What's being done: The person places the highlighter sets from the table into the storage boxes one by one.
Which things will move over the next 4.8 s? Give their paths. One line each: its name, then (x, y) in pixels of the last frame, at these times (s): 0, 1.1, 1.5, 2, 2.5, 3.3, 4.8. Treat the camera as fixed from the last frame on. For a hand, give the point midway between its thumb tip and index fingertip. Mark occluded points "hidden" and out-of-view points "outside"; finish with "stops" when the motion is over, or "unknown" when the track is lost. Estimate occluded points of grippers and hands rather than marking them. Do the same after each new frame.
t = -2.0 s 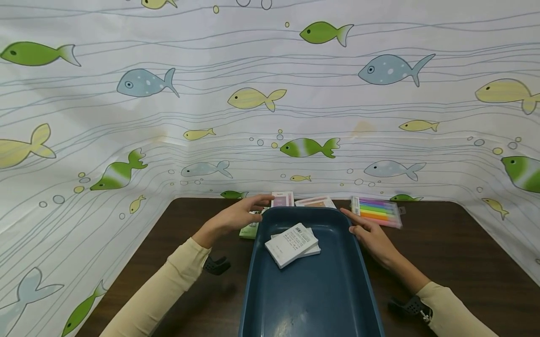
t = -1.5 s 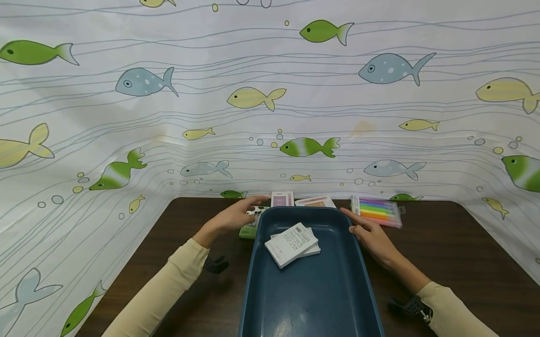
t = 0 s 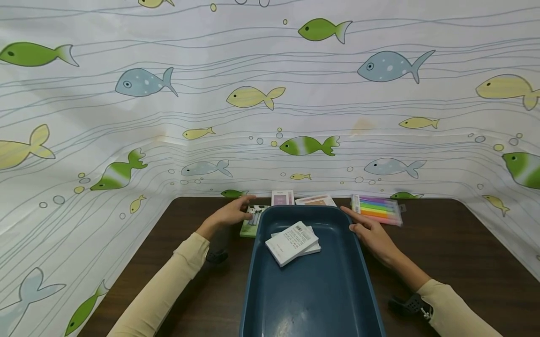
green cow-print highlighter box: (253, 221) (253, 219) (252, 219) (252, 220) (252, 220) (247, 212) (241, 207)
left hand: (249, 207) (253, 220) (251, 216) (244, 211) (244, 210) (238, 201) (232, 194)

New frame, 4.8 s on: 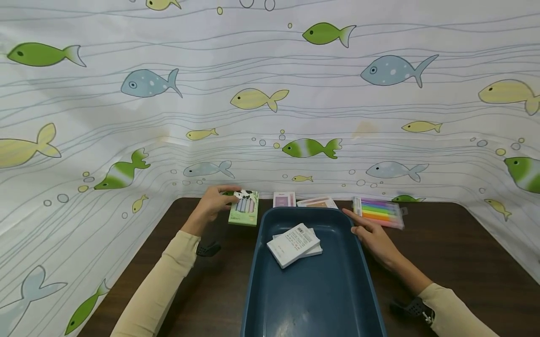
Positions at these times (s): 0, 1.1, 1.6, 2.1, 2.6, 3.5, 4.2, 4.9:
green cow-print highlighter box: (244, 208) (249, 209) (253, 212) (256, 214) (265, 221) (275, 230) (281, 249) (281, 249)
left hand: (234, 195) (240, 195) (246, 197) (249, 198) (259, 204) (269, 213) (274, 209) (266, 208)

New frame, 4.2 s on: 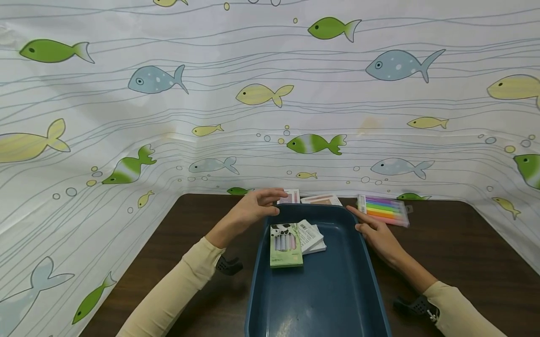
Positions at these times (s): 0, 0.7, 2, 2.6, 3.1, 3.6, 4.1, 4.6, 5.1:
right hand: (350, 216) (350, 216) (351, 216) (351, 216) (353, 218) (377, 212) (381, 209) (386, 208) (392, 206)

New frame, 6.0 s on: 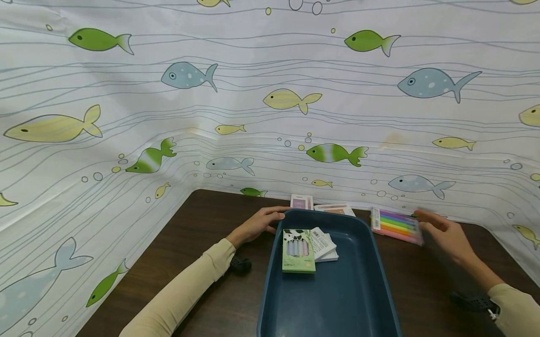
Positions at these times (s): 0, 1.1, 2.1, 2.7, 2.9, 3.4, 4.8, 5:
right hand: (418, 219) (409, 225) (410, 225) (412, 225) (413, 225) (415, 225) (419, 219) (419, 216)

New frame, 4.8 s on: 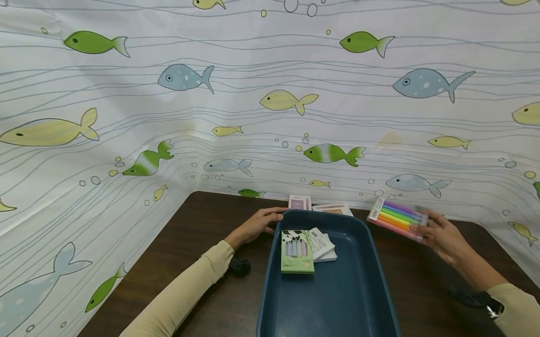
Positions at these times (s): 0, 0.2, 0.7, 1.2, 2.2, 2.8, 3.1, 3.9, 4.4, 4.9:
clear pack of rainbow highlighters: (398, 220) (396, 216) (392, 211) (390, 211) (374, 214) (365, 219) (363, 222) (355, 236) (343, 247) (333, 265)
right hand: (416, 218) (416, 215) (413, 210) (410, 210) (394, 211) (383, 214) (380, 216) (369, 229) (359, 237) (347, 250)

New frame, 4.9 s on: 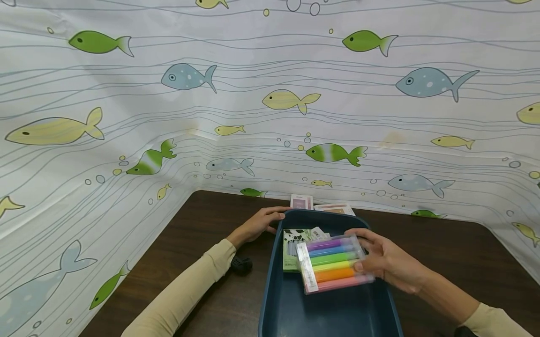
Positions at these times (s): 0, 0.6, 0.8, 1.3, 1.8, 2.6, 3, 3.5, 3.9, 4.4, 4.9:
clear pack of rainbow highlighters: (335, 264) (329, 273) (328, 273) (326, 304) stops
right hand: (349, 249) (344, 258) (343, 258) (355, 243) (362, 230) (379, 199) (369, 201) (356, 202) (351, 205) (344, 209) (344, 211)

